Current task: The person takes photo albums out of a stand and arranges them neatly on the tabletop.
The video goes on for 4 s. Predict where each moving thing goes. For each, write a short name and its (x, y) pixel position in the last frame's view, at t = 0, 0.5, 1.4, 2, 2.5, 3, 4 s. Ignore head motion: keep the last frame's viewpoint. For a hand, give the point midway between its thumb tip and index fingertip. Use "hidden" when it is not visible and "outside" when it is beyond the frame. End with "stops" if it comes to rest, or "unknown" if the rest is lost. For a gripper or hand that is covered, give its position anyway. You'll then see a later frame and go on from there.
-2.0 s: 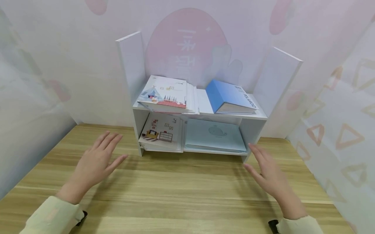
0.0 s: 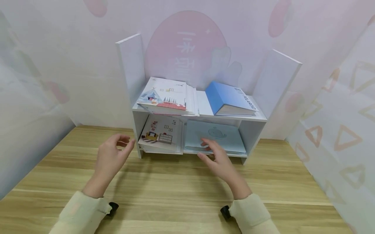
left hand: (128, 140) (132, 139) (137, 143) (137, 144) (138, 145) (139, 148) (138, 149)
right hand: (194, 146) (188, 147) (182, 155) (176, 155) (175, 156) stops

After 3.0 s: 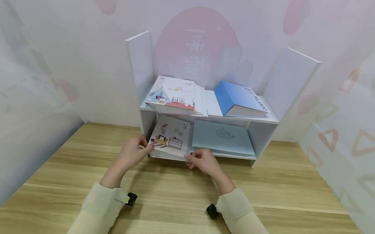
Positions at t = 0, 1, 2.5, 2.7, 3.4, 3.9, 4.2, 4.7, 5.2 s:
left hand: (145, 147) (145, 149) (147, 149) (146, 149) (146, 149) (146, 148) (148, 148) (150, 150) (147, 156)
right hand: (182, 160) (181, 158) (177, 160) (176, 159) (177, 155) (180, 153) (182, 151) (184, 155) (184, 160)

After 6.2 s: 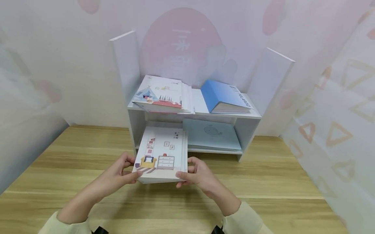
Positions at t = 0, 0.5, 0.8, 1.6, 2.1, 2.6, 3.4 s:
stack of white albums with living room illustration: (162, 152) (155, 154) (152, 157) (149, 164) (142, 167) (133, 165) (114, 165)
left hand: (136, 168) (127, 170) (124, 174) (120, 182) (113, 185) (102, 184) unknown
right hand: (173, 169) (165, 171) (162, 174) (161, 183) (155, 186) (145, 186) (126, 185)

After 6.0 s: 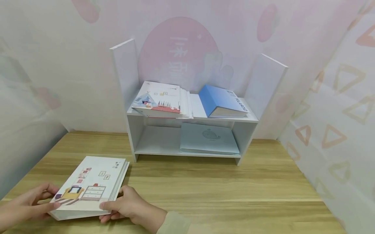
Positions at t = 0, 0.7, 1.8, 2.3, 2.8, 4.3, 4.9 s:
right hand: (101, 200) (104, 207) (112, 206) (112, 207) (117, 204) (163, 176) (182, 160)

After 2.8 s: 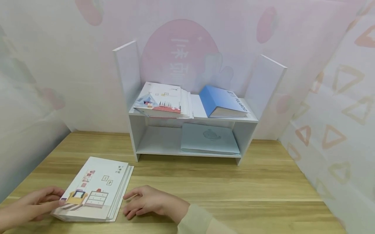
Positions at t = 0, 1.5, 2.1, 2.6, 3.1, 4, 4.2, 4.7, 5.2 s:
right hand: (119, 203) (164, 175) (183, 159) (193, 152) (199, 152) (216, 144) (220, 143) (225, 143) (225, 144)

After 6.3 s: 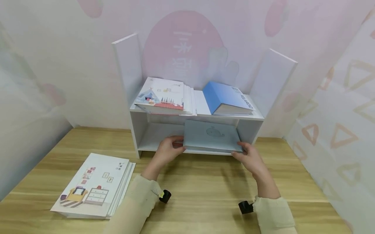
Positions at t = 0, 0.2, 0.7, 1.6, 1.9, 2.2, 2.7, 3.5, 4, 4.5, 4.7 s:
light blue whale albums: (212, 136) (212, 137) (210, 141) (210, 143) (211, 145) (210, 144) (210, 144) (211, 143) (211, 143) stops
right hand: (229, 147) (229, 148) (234, 151) (234, 150) (233, 151) (233, 152) (233, 154) (234, 151) (234, 150) stops

